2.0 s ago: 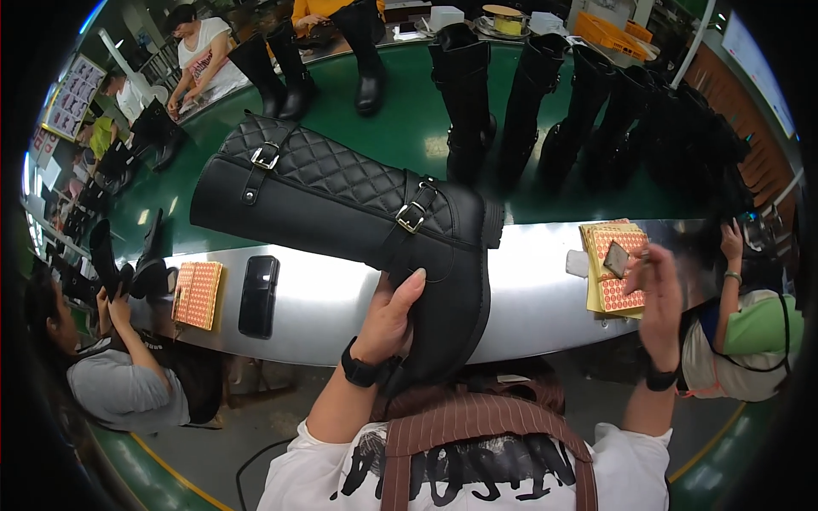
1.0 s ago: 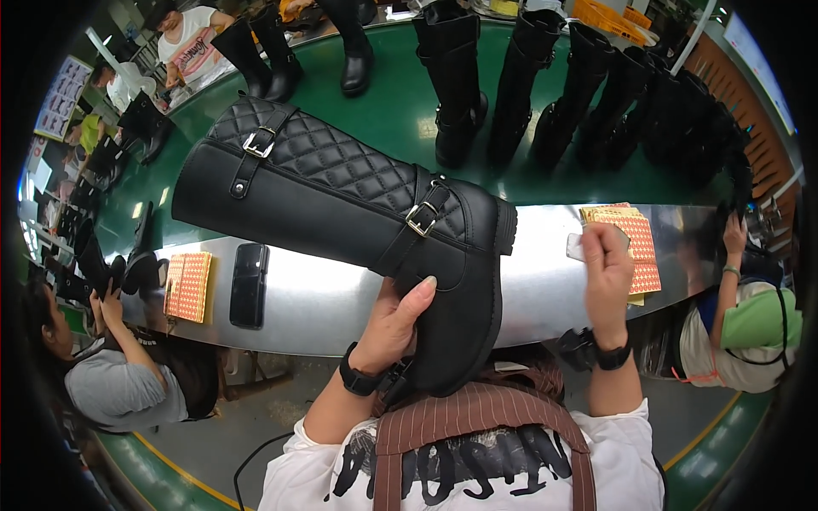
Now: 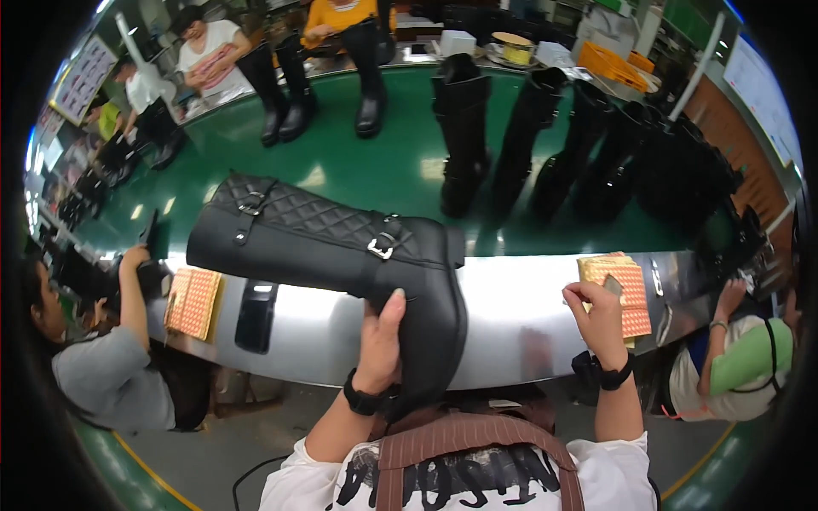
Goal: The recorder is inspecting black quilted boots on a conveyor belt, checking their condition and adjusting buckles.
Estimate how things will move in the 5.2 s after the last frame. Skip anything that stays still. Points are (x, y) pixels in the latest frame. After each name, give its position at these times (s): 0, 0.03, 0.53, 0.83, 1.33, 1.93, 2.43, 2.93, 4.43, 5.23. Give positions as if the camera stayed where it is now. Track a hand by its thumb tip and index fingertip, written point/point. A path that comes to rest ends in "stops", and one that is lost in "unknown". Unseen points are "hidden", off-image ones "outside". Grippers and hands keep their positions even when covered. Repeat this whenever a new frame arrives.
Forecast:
black quilted boot: (351, 255) (356, 254) (362, 266) (369, 261) (371, 271) (371, 276) (366, 275) (339, 267) (347, 101) (358, 79)
silver thread snips: (657, 277) (657, 277) (657, 277) (672, 264) (517, 312) (500, 311) (608, 251) hidden (649, 273) (649, 273)
left hand: (399, 297)/(402, 277) (396, 297)/(403, 280) (406, 294)/(423, 283) (416, 310)/(417, 285) (430, 336)/(435, 310) (431, 340)/(435, 318) (430, 337)/(426, 308) (410, 302)/(397, 279) (299, 251)/(286, 241) (311, 266)/(315, 260)
right hand: (567, 292)/(569, 290) (580, 286)/(582, 285) (646, 277)/(654, 273) (671, 263)/(673, 262) (517, 322)/(531, 318) (506, 323)/(518, 325) (612, 253)/(615, 265) (618, 253)/(620, 238) (364, 155)/(354, 168) (334, 172)/(340, 167)

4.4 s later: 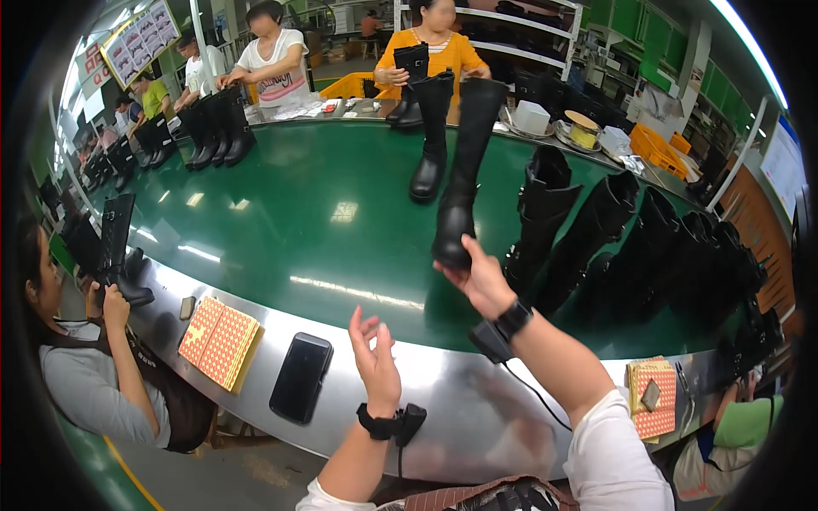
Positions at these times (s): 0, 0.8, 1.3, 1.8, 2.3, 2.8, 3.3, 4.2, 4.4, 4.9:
black quilted boot: (465, 172) (467, 148) stops
black quilted boot: (539, 224) (539, 224) (539, 224) (538, 246) (502, 321) (550, 422) (511, 446) (436, 340) (431, 333) (459, 348)
black quilted boot: (591, 240) (591, 240) (591, 240) (569, 256) (632, 386) (682, 411) stops
left hand: (383, 328)/(364, 308) (390, 344)/(394, 337) (393, 324)/(398, 322) (416, 336)/(415, 328) (516, 399)/(505, 364) (520, 454)/(460, 413) outside (471, 424)/(458, 393) (472, 427)/(466, 405) (476, 427)/(466, 406)
right hand: (466, 235)/(449, 244) (420, 238)/(424, 233) (567, 223)/(584, 168) (561, 204)/(579, 197) (658, 382)/(675, 345) (633, 482)/(654, 466) (532, 372)/(523, 376) (486, 407)/(486, 413) (481, 408)/(479, 425) (537, 393)/(520, 423)

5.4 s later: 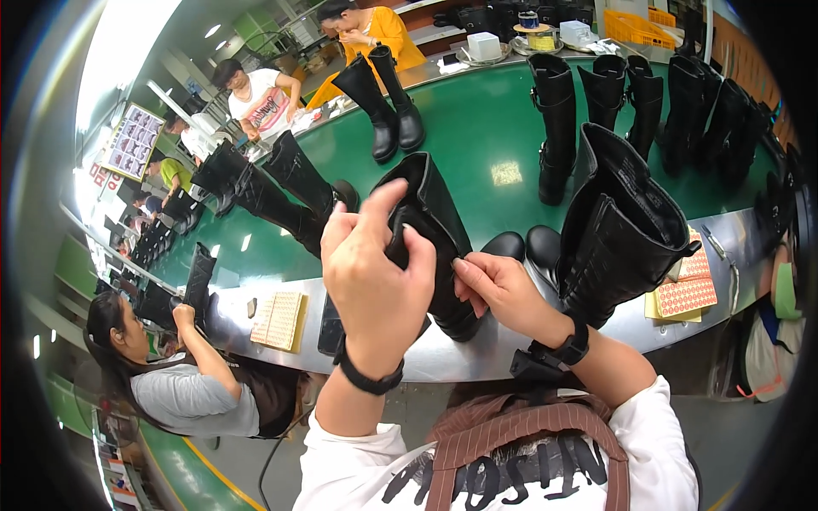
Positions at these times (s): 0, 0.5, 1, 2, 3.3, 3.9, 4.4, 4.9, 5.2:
black quilted boot: (435, 249) (416, 250) (397, 264) (399, 264) (399, 264) (406, 258) (392, 290) (423, 307) (420, 305)
black quilted boot: (613, 236) (613, 236) (613, 236) (604, 259) (608, 249) (592, 239) (615, 259) (604, 277) (611, 270)
left hand: (411, 241)/(392, 180) (480, 335)/(437, 294) (458, 331)/(427, 308) (555, 287)/(538, 232) (556, 307)/(559, 320) (471, 329)/(455, 304) (468, 316)/(464, 291) (483, 325)/(492, 295) (484, 327)/(492, 298)
right hand: (460, 262)/(462, 292) (457, 262)/(462, 291) (642, 322)/(660, 268) (643, 258)/(729, 199) (567, 341)/(578, 294) (548, 340)/(559, 302) (586, 318)/(573, 299) (588, 306)/(561, 289) (584, 316)/(556, 303)

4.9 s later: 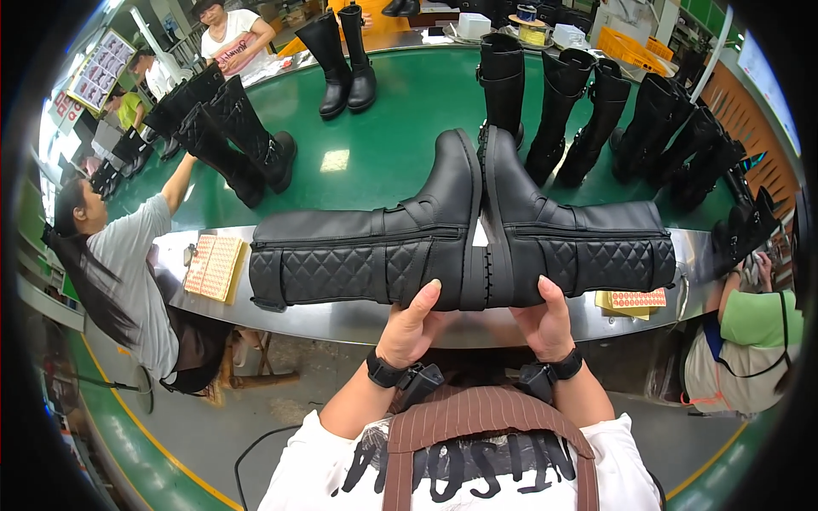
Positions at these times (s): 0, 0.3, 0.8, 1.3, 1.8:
black quilted boot: (377, 253) (375, 251) (357, 245) (376, 251) (380, 255)
black quilted boot: (569, 249) (576, 244) (595, 242) (582, 245) (572, 245)
left hand: (435, 284)/(445, 256) (435, 287)/(444, 259) (442, 287)/(442, 257) (436, 292)/(456, 272) (434, 294)/(460, 279)
right hand: (544, 279)/(517, 260) (539, 289)/(510, 274) (525, 299)/(519, 274) (540, 297)/(509, 285) (538, 303)/(504, 285)

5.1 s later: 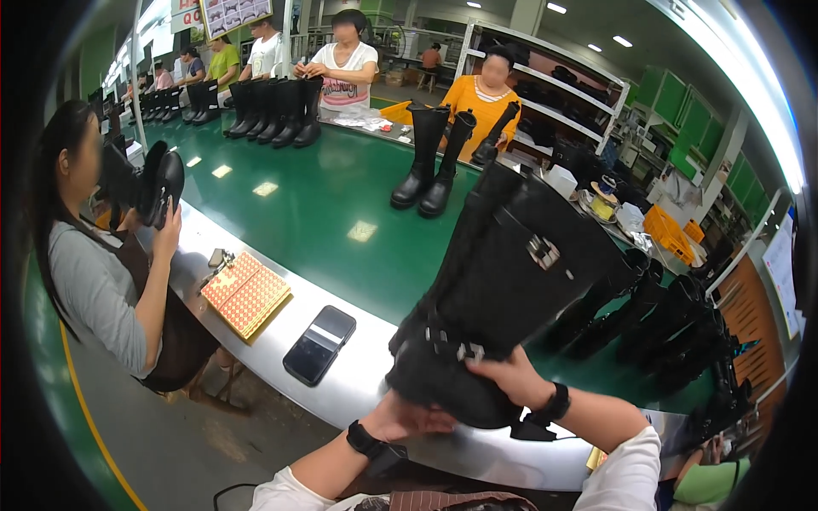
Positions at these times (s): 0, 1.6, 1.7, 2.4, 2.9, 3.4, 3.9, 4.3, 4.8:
black quilted boot: (447, 275) (520, 188) (519, 190) (493, 211) stops
black quilted boot: (511, 300) (497, 184) (495, 185) (477, 276) (497, 293) (496, 299) (495, 297) (491, 301) (491, 302)
left hand: (423, 383)/(446, 376) (380, 353)/(393, 355) (381, 353)/(394, 355) (440, 311)/(433, 291) (460, 334)/(460, 306) (452, 335)/(459, 307) (457, 333)/(459, 306) (444, 335)/(456, 308) (450, 335)/(456, 305)
right hand: (469, 362)/(468, 331) (483, 232)/(483, 218) (481, 235)/(481, 220) (490, 382)/(485, 346) (488, 413)/(491, 378) (487, 416)/(490, 379) (482, 418)/(481, 382) stops

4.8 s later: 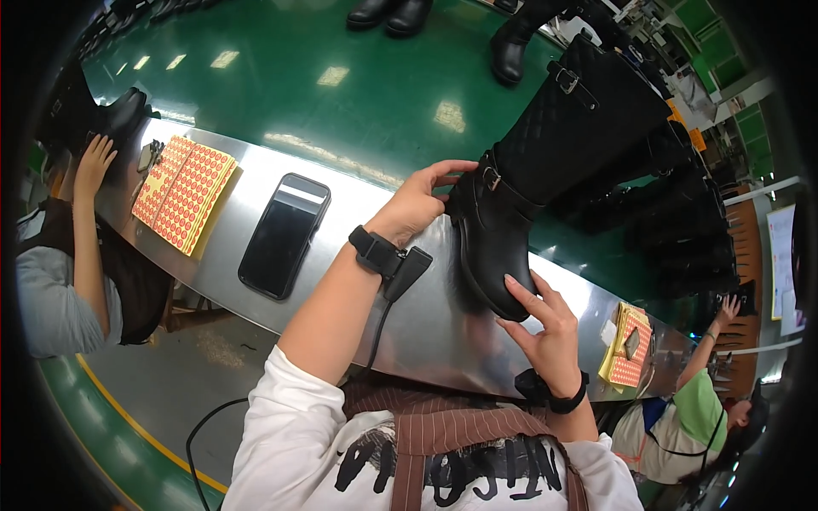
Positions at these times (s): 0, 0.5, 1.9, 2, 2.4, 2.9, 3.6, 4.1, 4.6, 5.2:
black quilted boot: (537, 169) (511, 145) (446, 77) (430, 63) (453, 44) outside (493, 1) stops
black quilted boot: (581, 106) (581, 106) (581, 106) (581, 106) (581, 106) (581, 106) (581, 106) (581, 106) (580, 109) (386, 24)
black quilted boot: (625, 155) (625, 155) (625, 155) (625, 155) (625, 155) (625, 155) (625, 155) (625, 155) (602, 143) (441, 46)
left hand: (465, 205)/(470, 162) (465, 174)/(451, 152) (423, 139)/(417, 130) (399, 144)/(396, 135) (369, 120)/(358, 110) (380, 154)/(394, 155) (399, 161)/(407, 165) (488, 180)/(474, 147) (569, 147)/(543, 128) (410, 71)/(377, 64)
right hand: (506, 322)/(512, 279) (536, 321)/(531, 275) (555, 284)/(557, 242) (565, 251)/(581, 192) (501, 189)/(480, 204) (462, 52)/(455, 60) (496, 191)/(483, 184) (587, 258)/(584, 258) (570, 258)/(565, 257) (571, 260)/(566, 259)

